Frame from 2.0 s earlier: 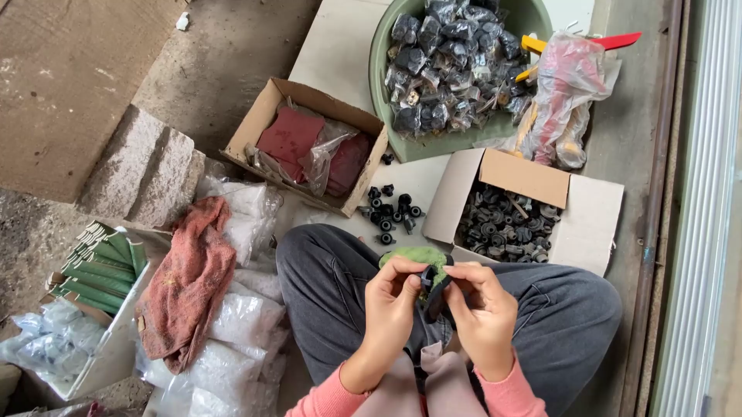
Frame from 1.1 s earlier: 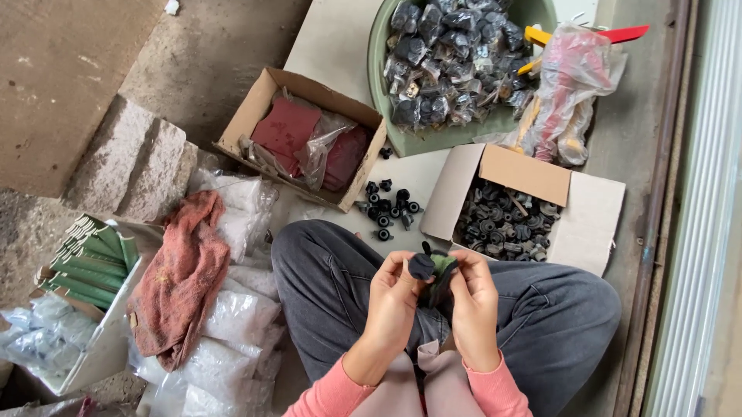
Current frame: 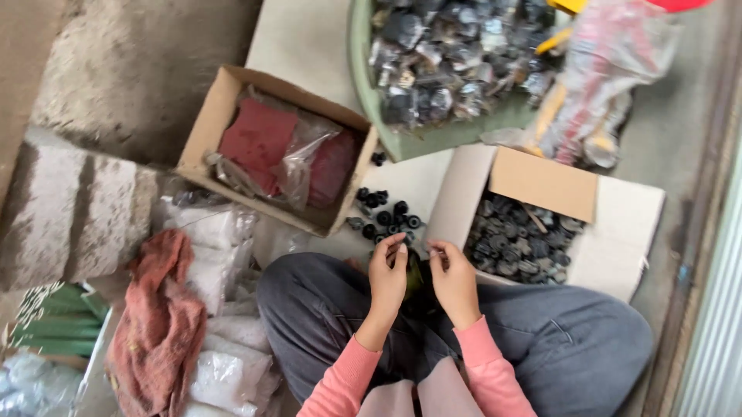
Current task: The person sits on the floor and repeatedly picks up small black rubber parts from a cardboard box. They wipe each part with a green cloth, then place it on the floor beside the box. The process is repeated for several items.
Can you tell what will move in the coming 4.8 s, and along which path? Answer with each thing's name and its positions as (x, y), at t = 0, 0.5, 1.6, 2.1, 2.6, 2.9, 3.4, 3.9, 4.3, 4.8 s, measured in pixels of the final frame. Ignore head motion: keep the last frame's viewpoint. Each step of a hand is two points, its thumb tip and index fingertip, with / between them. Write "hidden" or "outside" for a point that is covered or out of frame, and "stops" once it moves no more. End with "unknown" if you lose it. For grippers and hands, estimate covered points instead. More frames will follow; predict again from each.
green and black cloth: (417, 281) (417, 281) (418, 298) (456, 325) (447, 411) outside (476, 408) outside outside outside
small black rubber part: hidden hidden (394, 269) (417, 375) (434, 385) (455, 415) (456, 386) outside outside outside
left hand: (402, 246)/(405, 235) (499, 217)/(501, 198) (400, 279)/(387, 258) (414, 393)/(411, 335) (435, 400)/(430, 367) outside/(454, 400) (452, 401)/(451, 378) outside outside outside
right hand: (434, 253)/(429, 244) (516, 224)/(514, 211) (425, 286)/(415, 271) (483, 327)/(470, 297) (452, 378)/(448, 361) (477, 388)/(475, 386) (476, 393)/(477, 377) (502, 403)/(498, 405) outside/(490, 413) outside/(481, 385)

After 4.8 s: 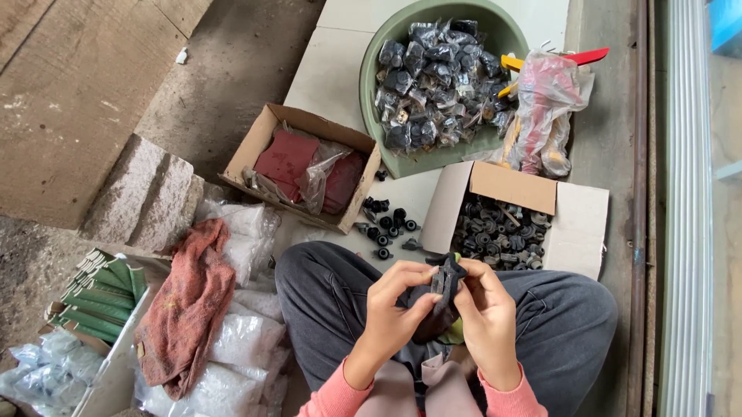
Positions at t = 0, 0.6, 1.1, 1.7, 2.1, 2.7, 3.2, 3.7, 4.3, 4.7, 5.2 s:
green and black cloth: (445, 297) (437, 287) (442, 278) (438, 303) (438, 309) (436, 286) (438, 283) (432, 285) (427, 291) (435, 288) (430, 294)
small black rubber part: (439, 281) (427, 288) (431, 283) (427, 292) (425, 283) (418, 273) (428, 282) (419, 275) stops
left hand: (440, 292)/(433, 278) (434, 294)/(431, 280) (436, 294)/(434, 278) (430, 291)/(433, 281) (422, 286)/(433, 281) (411, 280)/(409, 266) (420, 284)/(435, 285) (411, 281)/(412, 266) (413, 278)/(410, 268) (415, 278)/(414, 266) (415, 285)/(418, 272)
right hand: (456, 282)/(450, 267) (449, 284)/(446, 278) (456, 288)/(451, 273) (455, 290)/(447, 283) (446, 281)/(432, 276) (446, 282)/(439, 265) (450, 280)/(454, 285) (441, 291)/(437, 275) (441, 288)/(439, 279) (452, 282)/(448, 271) (438, 294)/(441, 292)

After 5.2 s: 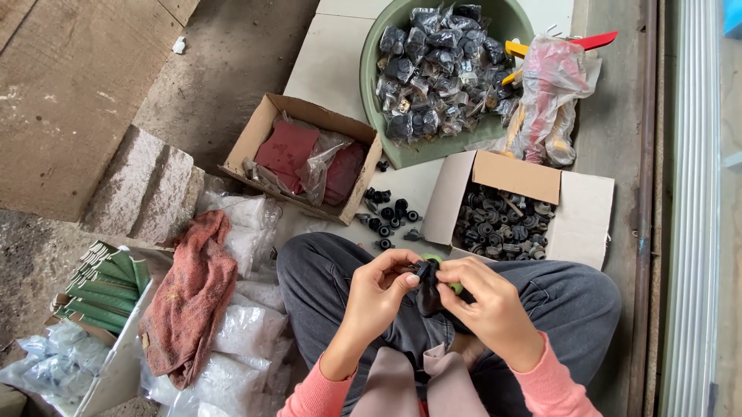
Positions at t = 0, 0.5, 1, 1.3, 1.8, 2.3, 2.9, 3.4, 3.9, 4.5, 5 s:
green and black cloth: (431, 285) (428, 282) (418, 280) (420, 283) (425, 287) (429, 284) (434, 267) (437, 304) (421, 265) (425, 273) (423, 273)
small black rubber part: (420, 270) (419, 273) (413, 286) (412, 278) (414, 266) (418, 263) (424, 274) (400, 259) (414, 276) stops
left hand: (417, 276)/(419, 263) (412, 268)/(416, 268) (415, 275)/(412, 294) (413, 270)/(414, 286) (414, 267)/(412, 259) (408, 262)/(415, 265) (427, 280)/(422, 276) (394, 263)/(389, 253) (403, 282)/(408, 267) (403, 266)/(402, 250) (422, 279)/(413, 248)
right hand: (440, 285)/(442, 282) (440, 278)/(431, 268) (435, 289)/(423, 290) (441, 279)/(425, 279) (440, 275)/(430, 266) (442, 269)/(427, 261) (453, 281)/(443, 267) (469, 281)/(454, 272) (436, 276)/(431, 264) (434, 269)/(429, 258) (437, 273)/(434, 267)

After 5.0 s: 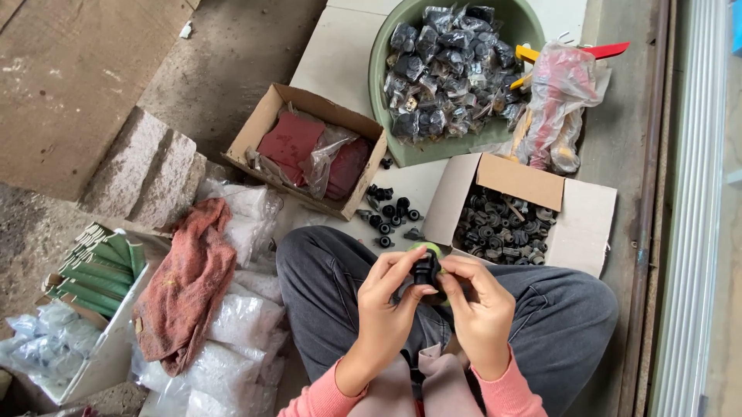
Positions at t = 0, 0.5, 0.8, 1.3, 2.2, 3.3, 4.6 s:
green and black cloth: (430, 272) (418, 269) (437, 268) (424, 276) (435, 293) (440, 278) (442, 271)
left hand: (428, 279)/(422, 247) (420, 280)/(405, 260) (420, 284)/(398, 265) (429, 280)/(418, 258) (441, 281)/(424, 259) (428, 281)/(405, 239) (430, 278)/(411, 258)
right hand: (445, 273)/(441, 267) (435, 279)/(434, 272) (466, 281)/(471, 277) (452, 286)/(457, 277) (446, 283)/(448, 277) (457, 292)/(459, 285) (461, 287)/(464, 280)

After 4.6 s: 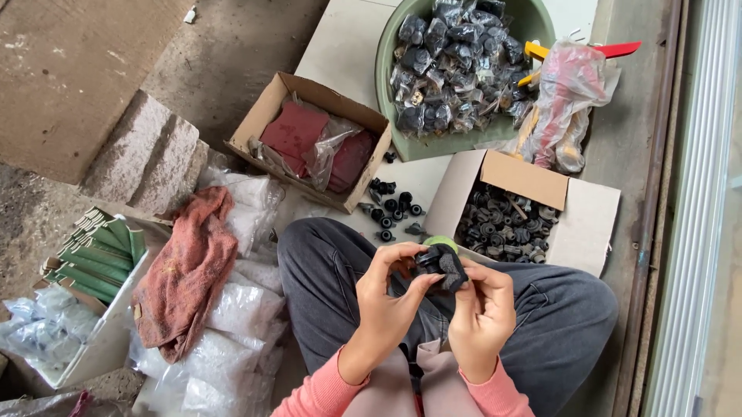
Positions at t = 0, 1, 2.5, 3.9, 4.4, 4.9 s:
green and black cloth: (448, 264) (446, 266) (439, 274) (448, 283) (439, 292) (436, 267)
left hand: (436, 271)/(418, 250) (434, 280)/(416, 259) (427, 273)/(428, 256) (426, 277)/(423, 275) (422, 273)/(419, 269) (417, 274)/(426, 253)
right hand: (466, 281)/(469, 274) (466, 285)/(465, 279) (445, 285)/(444, 290) (449, 278)/(447, 274) (448, 281)/(444, 275) (463, 280)/(462, 279)

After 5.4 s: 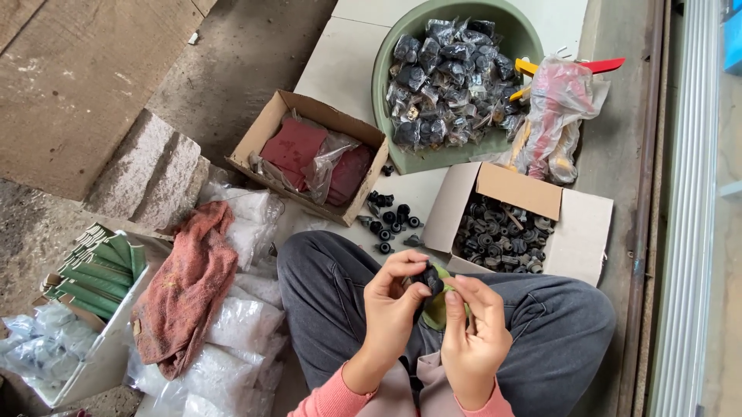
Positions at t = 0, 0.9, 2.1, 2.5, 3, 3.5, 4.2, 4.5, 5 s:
green and black cloth: (441, 299) (440, 278) (432, 299) (446, 281) (464, 296) (452, 280) (445, 278) (445, 305) (434, 276)
small black rubber part: (428, 279) (430, 281) (424, 283) (437, 285) (452, 286) (442, 281) (444, 291) (431, 278) (426, 284)
left hand: (430, 283)/(423, 270) (432, 290)/(414, 282) (425, 290)/(436, 270) (421, 276)/(418, 254) (445, 293)/(451, 274) (440, 297)/(436, 274) (435, 296)/(444, 295) (427, 283)/(422, 271) (415, 286)/(424, 280)
right hand: (452, 296)/(461, 282) (457, 297)/(459, 277) (447, 290)/(437, 267) (479, 283)/(473, 270) (476, 287)/(471, 298) (461, 289)/(454, 277) (468, 285)/(470, 286) (470, 286)/(475, 285) (448, 295)/(454, 286)

